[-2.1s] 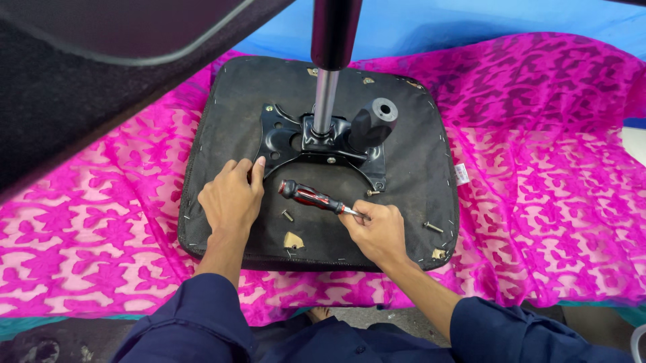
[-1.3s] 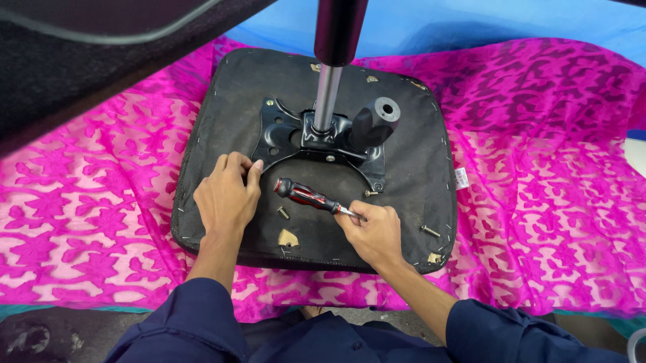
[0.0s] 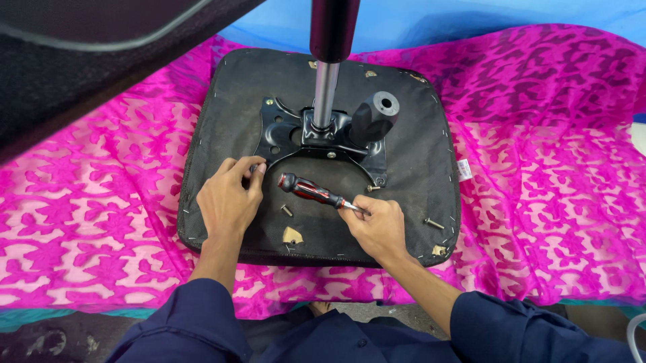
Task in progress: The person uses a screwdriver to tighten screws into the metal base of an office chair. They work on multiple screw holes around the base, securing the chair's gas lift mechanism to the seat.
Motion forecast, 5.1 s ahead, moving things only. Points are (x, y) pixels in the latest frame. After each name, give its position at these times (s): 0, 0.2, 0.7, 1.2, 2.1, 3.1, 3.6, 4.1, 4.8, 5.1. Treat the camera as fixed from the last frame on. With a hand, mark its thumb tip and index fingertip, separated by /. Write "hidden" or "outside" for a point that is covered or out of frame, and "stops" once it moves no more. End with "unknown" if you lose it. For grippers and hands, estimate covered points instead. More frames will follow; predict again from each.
left hand: (261, 168)/(260, 165) (264, 166)/(258, 167) (266, 157)/(248, 169) (264, 152)/(248, 175) (259, 160)/(248, 173) (258, 161)/(248, 172) (262, 170)/(253, 169) (262, 163)/(248, 173) (258, 159)/(249, 176) (262, 160)/(251, 180)

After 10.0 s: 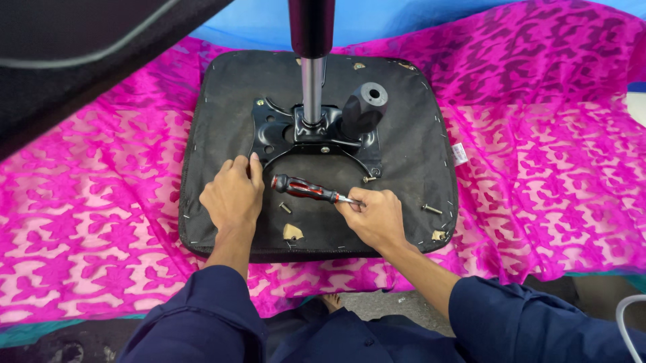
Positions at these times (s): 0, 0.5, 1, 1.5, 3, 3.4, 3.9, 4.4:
metal screw: hidden hidden hidden hidden (235, 168) (242, 164) (241, 168) (256, 173)
left hand: (252, 157)/(244, 175) (257, 163)/(243, 174) (259, 161)/(243, 173) (253, 162)/(242, 178) (240, 162)/(231, 165) (235, 170)/(235, 158) (240, 170)/(233, 169) (255, 175)/(251, 173)

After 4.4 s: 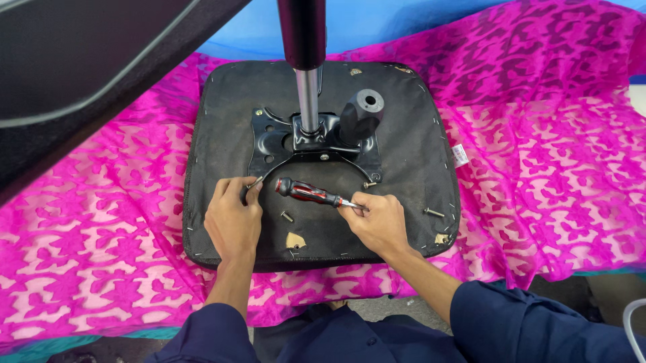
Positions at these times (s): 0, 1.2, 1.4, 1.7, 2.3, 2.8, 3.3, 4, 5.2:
metal screw: (257, 182) (274, 191) (256, 182) (245, 179) (247, 177) hidden hidden (254, 175) hidden
left hand: (256, 184)/(252, 182) (270, 193)/(267, 191) (251, 185)/(248, 188) (243, 183)/(239, 184) (248, 184)/(243, 180) (252, 180)/(247, 177) (244, 169)/(239, 170) (251, 160)/(247, 171) (247, 174)/(241, 177)

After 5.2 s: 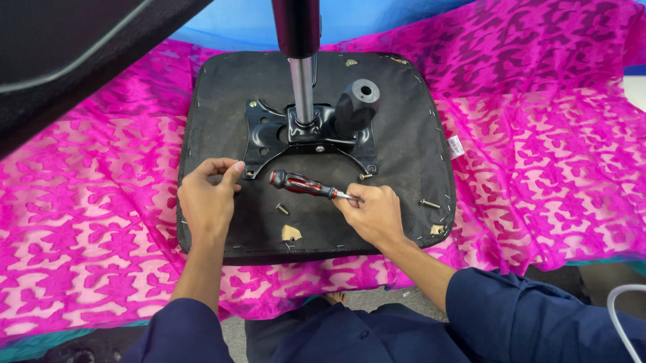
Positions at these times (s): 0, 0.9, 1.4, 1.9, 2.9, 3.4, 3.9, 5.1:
red and black screwdriver: (311, 188) (325, 166) (333, 185) (355, 190) stops
left hand: (239, 166)/(234, 169) (309, 141)/(296, 117) (324, 164)/(313, 149) (297, 206)/(288, 195) (290, 219)/(288, 203) (302, 228)/(298, 209) (301, 238)/(300, 214) (296, 243)/(298, 223)
right hand: (336, 196)/(350, 207) (336, 185)/(358, 211) (320, 206)/(334, 214) (336, 190)/(363, 202) stops

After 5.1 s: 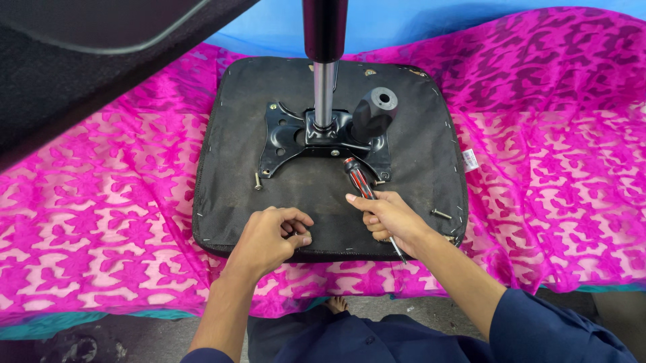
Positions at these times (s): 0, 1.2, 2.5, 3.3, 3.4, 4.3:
left hand: (306, 243)/(309, 224) (310, 215)/(314, 211) (319, 221)/(312, 220) (320, 227)/(318, 221) (321, 227)/(319, 221) (307, 213)/(314, 214)

